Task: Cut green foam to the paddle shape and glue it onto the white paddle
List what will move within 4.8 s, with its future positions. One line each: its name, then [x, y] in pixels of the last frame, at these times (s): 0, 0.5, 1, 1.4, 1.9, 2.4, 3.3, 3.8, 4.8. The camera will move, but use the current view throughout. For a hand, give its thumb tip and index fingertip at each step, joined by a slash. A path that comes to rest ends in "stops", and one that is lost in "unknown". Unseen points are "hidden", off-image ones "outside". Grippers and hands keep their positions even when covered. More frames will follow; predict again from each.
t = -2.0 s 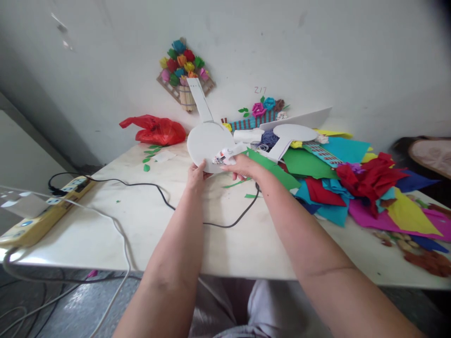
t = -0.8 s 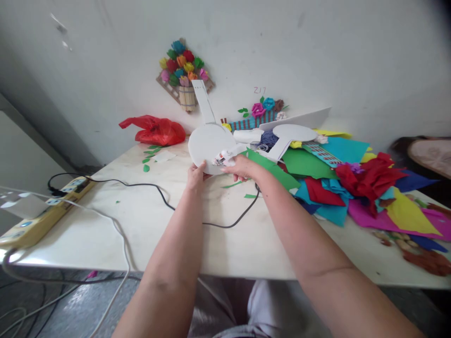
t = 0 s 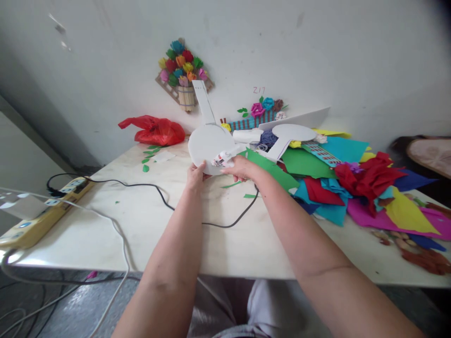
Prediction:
green and white foam paddle: [210, 145] [210, 145] [210, 145] [209, 145] [206, 144] [206, 136] [201, 144] [206, 148] [210, 151]
white hot glue gun: [226, 159] [226, 160] [227, 160] [226, 159] [228, 152] [259, 133] [244, 151] [244, 156] [254, 155]
left hand: [207, 160]/[204, 160] [207, 160]/[204, 160] [207, 160]/[204, 160] [206, 160]/[204, 160] [202, 159]/[200, 158] [200, 157]/[199, 154] [194, 152]/[189, 150] [201, 160]/[200, 150] [199, 164]/[199, 154]
right hand: [220, 173]/[224, 173] [219, 174]/[223, 173] [220, 173]/[225, 174] [220, 173]/[225, 175] [224, 166]/[227, 167] [245, 135]/[248, 140] [232, 154]/[235, 149] [231, 158]/[235, 155] [239, 157]/[244, 156]

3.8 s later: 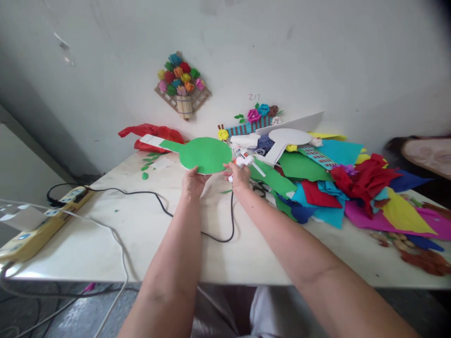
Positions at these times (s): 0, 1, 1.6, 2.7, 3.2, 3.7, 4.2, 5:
white hot glue gun: [241, 161] [252, 160] [243, 159] [250, 159] [241, 158] [247, 161] [250, 159] [234, 163]
left hand: [199, 167]/[198, 157] [198, 170]/[197, 160] [195, 170]/[193, 160] [191, 163]/[188, 163] [198, 155]/[201, 151] [202, 168]/[202, 163] [202, 164]/[202, 160] [204, 168]/[201, 163]
right hand: [229, 163]/[232, 160] [237, 163]/[241, 161] [231, 164]/[234, 162] [235, 157]/[243, 156] [224, 164]/[229, 161] [232, 162]/[236, 160] [233, 163]/[239, 160] [224, 168]/[227, 173]

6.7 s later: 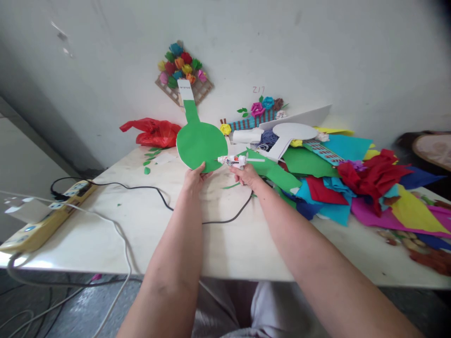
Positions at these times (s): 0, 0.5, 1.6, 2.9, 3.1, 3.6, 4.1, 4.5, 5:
right hand: [227, 168]/[233, 175] [227, 168]/[232, 174] [226, 167]/[231, 173] [225, 170]/[228, 171] stops

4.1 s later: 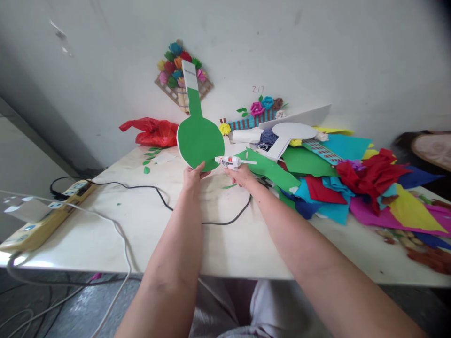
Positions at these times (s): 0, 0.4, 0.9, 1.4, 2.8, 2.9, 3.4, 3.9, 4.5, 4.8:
green and white foam paddle: [200, 142] [200, 141] [199, 141] [199, 141] [198, 142] [196, 141] [189, 145] [190, 143] [201, 144] [205, 141]
white hot glue gun: [231, 161] [231, 161] [231, 162] [231, 162] [248, 157] [248, 156] [243, 159] [240, 159] [250, 158] [248, 159]
left hand: [206, 162]/[204, 161] [206, 162]/[204, 161] [206, 162]/[203, 161] [206, 162]/[203, 160] [203, 161]/[200, 160] [202, 160]/[199, 159] [198, 159]/[193, 159] [199, 160]/[195, 159] [206, 160]/[202, 161] [209, 161]/[206, 160]
right hand: [224, 170]/[225, 170] [224, 170]/[226, 172] [224, 170]/[225, 170] [223, 171]/[225, 170] [235, 158]/[238, 161] [236, 159]/[238, 162] [237, 165]/[233, 167] [236, 170]/[231, 172] [235, 161]/[239, 160] [234, 160]/[237, 160]

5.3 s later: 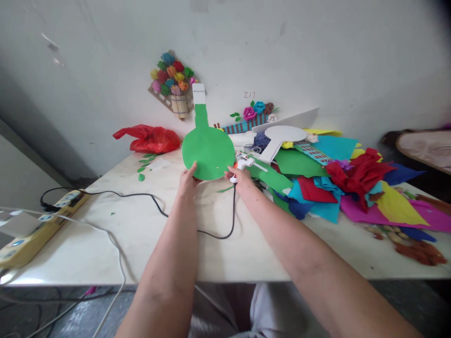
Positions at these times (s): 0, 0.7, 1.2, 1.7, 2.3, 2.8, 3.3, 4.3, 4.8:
green and white foam paddle: [207, 151] [207, 157] [209, 160] [192, 143] [219, 145] [211, 153] [203, 154] stops
white hot glue gun: [243, 163] [243, 162] [244, 163] [242, 163] [243, 163] [241, 162] [241, 163] [237, 159] [226, 167]
left hand: [198, 162]/[199, 164] [196, 164]/[195, 168] [202, 169]/[200, 172] [195, 161]/[193, 167] [218, 174]/[222, 164] [173, 164]/[178, 166] [183, 161]/[186, 166] [197, 170]/[192, 169] [196, 170]/[192, 170]
right hand: [226, 166]/[233, 165] [227, 167]/[234, 166] [230, 168]/[235, 164] [228, 164]/[235, 165] [226, 165]/[233, 163] [227, 169]/[233, 166] [227, 166]/[233, 165] [229, 167]/[230, 165] [222, 176]/[228, 180]

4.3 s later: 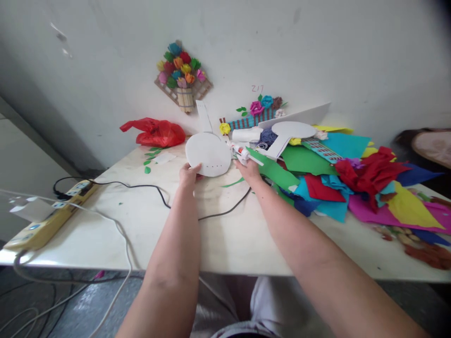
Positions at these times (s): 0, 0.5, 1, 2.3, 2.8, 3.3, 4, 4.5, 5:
white hot glue gun: [242, 154] [232, 162] [230, 163] [228, 162] [225, 160] [225, 159] [228, 157] [232, 157] [231, 156]
left hand: [202, 164]/[197, 163] [201, 165]/[197, 164] [201, 165]/[197, 164] [207, 168]/[200, 161] [205, 171]/[200, 163] [204, 172]/[199, 162] [208, 170]/[203, 159] [214, 171]/[209, 162] [217, 168]/[212, 163]
right hand: [234, 163]/[236, 160] [227, 171]/[233, 175] [225, 172]/[231, 176] [224, 172]/[227, 171] [221, 170]/[227, 171] [220, 170]/[226, 170] [226, 169]/[230, 169] [226, 168]/[236, 171] [226, 167]/[235, 170]

